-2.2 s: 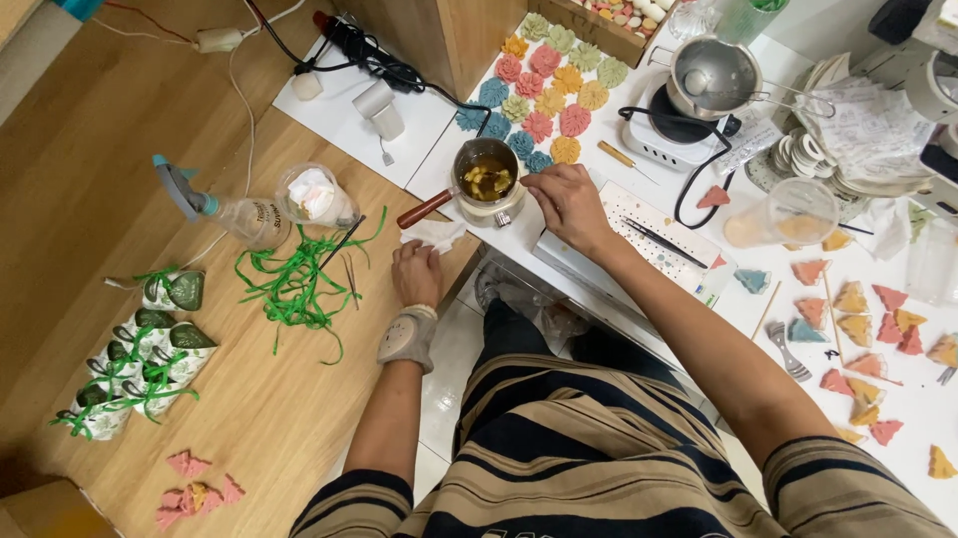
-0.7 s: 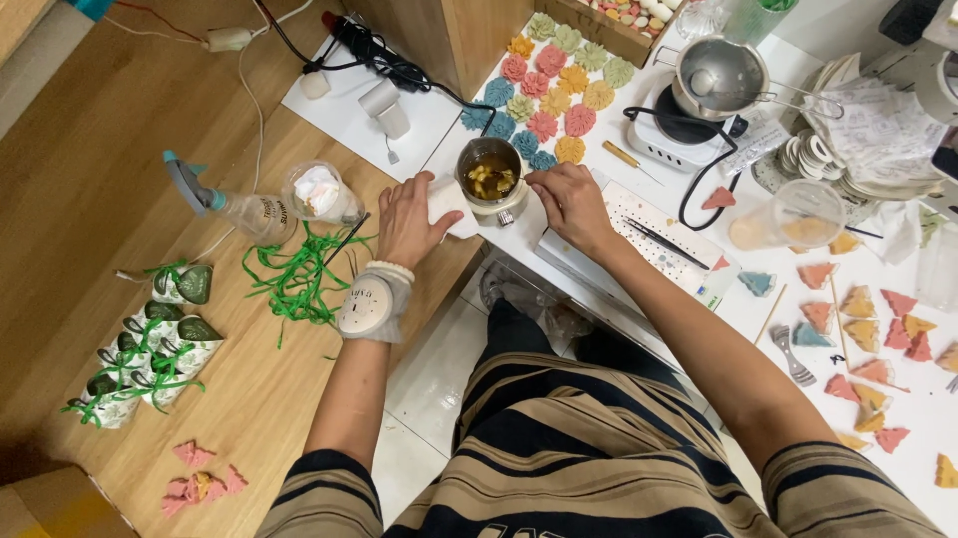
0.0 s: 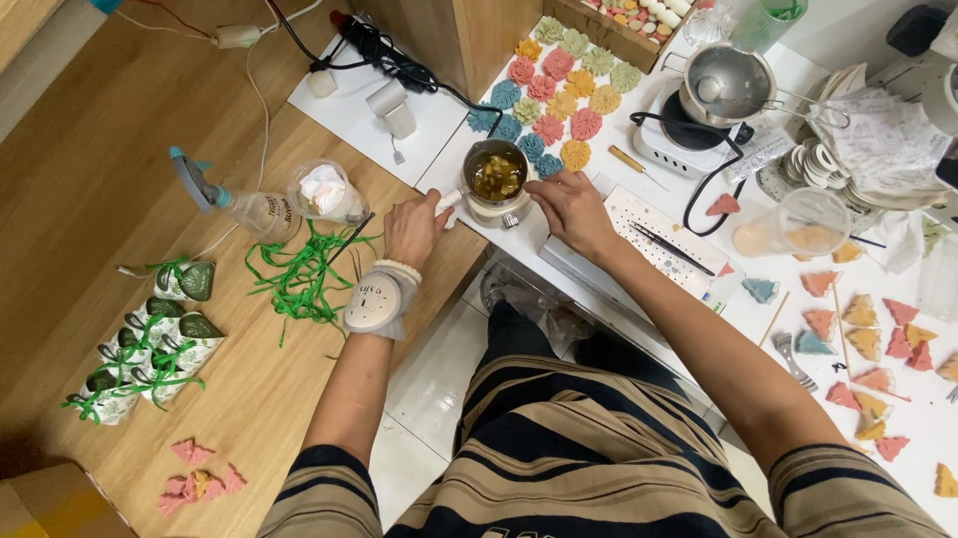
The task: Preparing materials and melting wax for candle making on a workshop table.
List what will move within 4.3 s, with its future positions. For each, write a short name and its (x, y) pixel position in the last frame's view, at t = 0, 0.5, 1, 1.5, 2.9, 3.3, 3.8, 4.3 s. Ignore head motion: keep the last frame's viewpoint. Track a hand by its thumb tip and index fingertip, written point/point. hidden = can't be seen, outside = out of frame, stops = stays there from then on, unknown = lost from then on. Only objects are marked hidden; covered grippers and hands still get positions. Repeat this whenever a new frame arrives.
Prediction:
small brown stirring spoon: (513, 187) (509, 198) (519, 168) (499, 180) (496, 187) (510, 176) stops
right hand: (533, 199)/(526, 189) (532, 203)/(524, 195) (544, 185)/(537, 174) (512, 194)/(505, 182) (515, 204)/(507, 198) (537, 183)/(530, 178) (522, 189)/(508, 181) (535, 186)/(531, 191)

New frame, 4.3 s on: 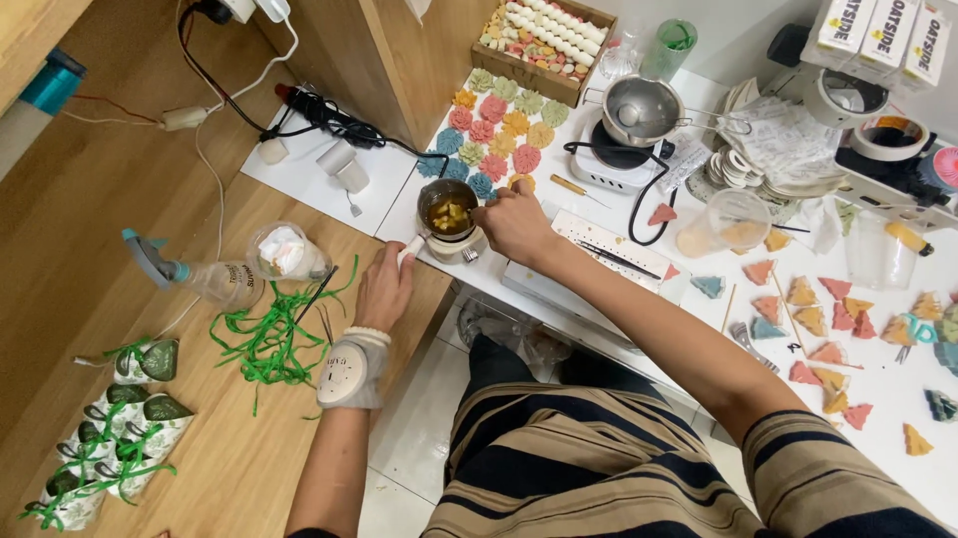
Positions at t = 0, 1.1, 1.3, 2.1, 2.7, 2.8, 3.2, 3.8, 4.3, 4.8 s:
left hand: (409, 252)/(400, 248) (405, 258)/(397, 252) (406, 260)/(399, 248) (412, 263)/(411, 246) (413, 267)/(406, 243) (414, 266)/(398, 239) (412, 261)/(390, 245) (408, 259)/(387, 247) (412, 259)/(386, 247) (405, 292)/(373, 266)
right hand: (489, 223)/(487, 229) (493, 215)/(481, 209) (497, 236)/(481, 232) (487, 245)/(477, 238) (499, 208)/(492, 200) (502, 201)/(497, 190) (498, 202)/(497, 190) (496, 199)/(499, 191) (498, 202)/(498, 194) (505, 201)/(506, 193)

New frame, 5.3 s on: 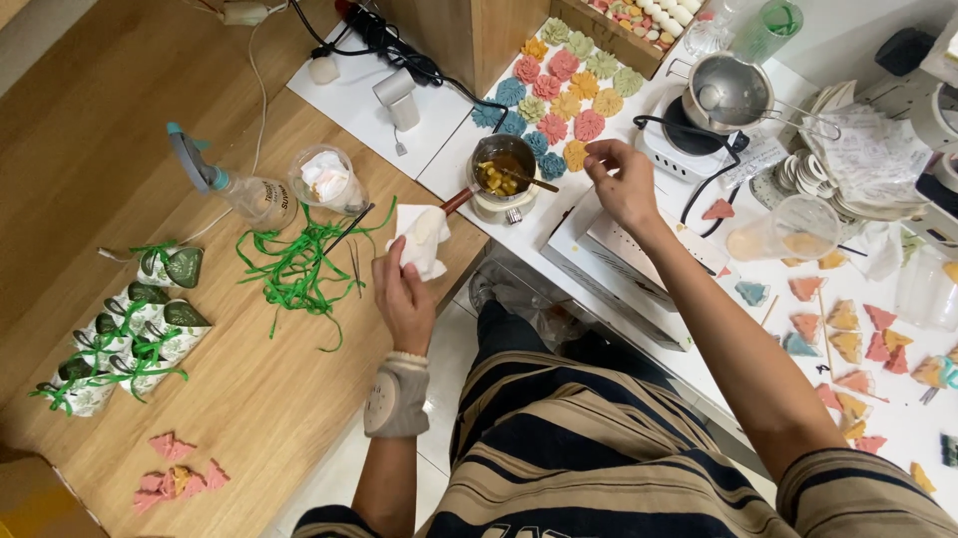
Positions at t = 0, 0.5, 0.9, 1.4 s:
white paper tissue: (421, 239) (446, 297) (392, 237) (452, 242)
left hand: (412, 265)/(399, 241) (439, 301)/(425, 279) (389, 263)/(392, 262) (505, 228)/(507, 229)
right hand: (586, 160)/(588, 152) (447, 302)/(443, 274) (485, 276)/(491, 279) (889, 345)/(882, 339)

